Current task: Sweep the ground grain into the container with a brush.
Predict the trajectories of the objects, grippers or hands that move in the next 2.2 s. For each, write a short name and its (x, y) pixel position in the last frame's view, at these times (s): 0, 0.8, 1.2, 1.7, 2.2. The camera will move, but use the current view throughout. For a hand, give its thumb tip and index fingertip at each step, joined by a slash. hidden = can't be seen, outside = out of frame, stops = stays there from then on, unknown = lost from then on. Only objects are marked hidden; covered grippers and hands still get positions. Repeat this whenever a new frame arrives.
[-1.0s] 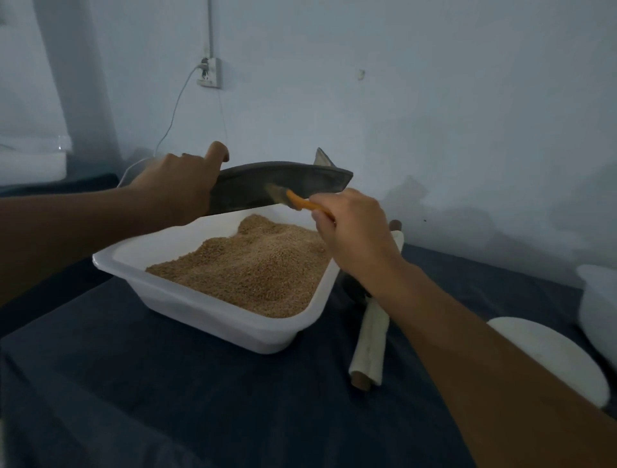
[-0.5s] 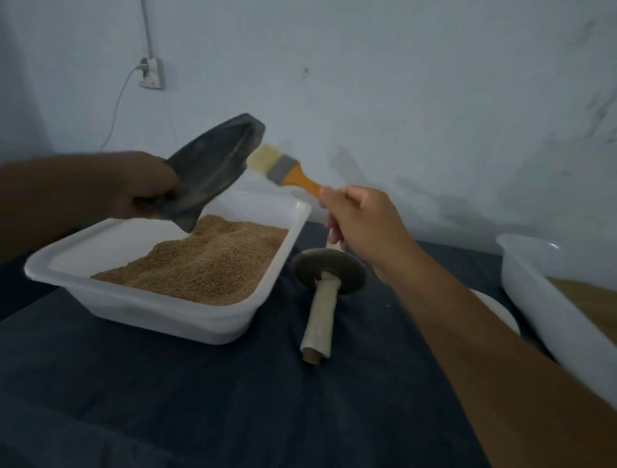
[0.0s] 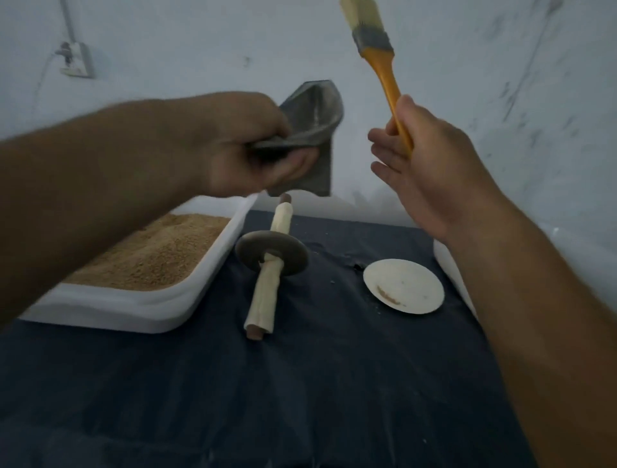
boat-shaped metal grinding trough: (307, 130) (351, 244) (343, 257) (337, 267) (337, 264)
orange-handled brush: (380, 60) (374, 207) (361, 221) (402, 244) (414, 289)
left hand: (297, 151)/(309, 141) (355, 275)/(366, 268) (349, 286)/(352, 282) (338, 298)/(345, 288) (334, 285)/(336, 289)
right hand: (399, 102)/(382, 137) (378, 226)/(377, 244) (366, 239)/(366, 255) (416, 259)/(409, 275) (416, 303)/(429, 288)

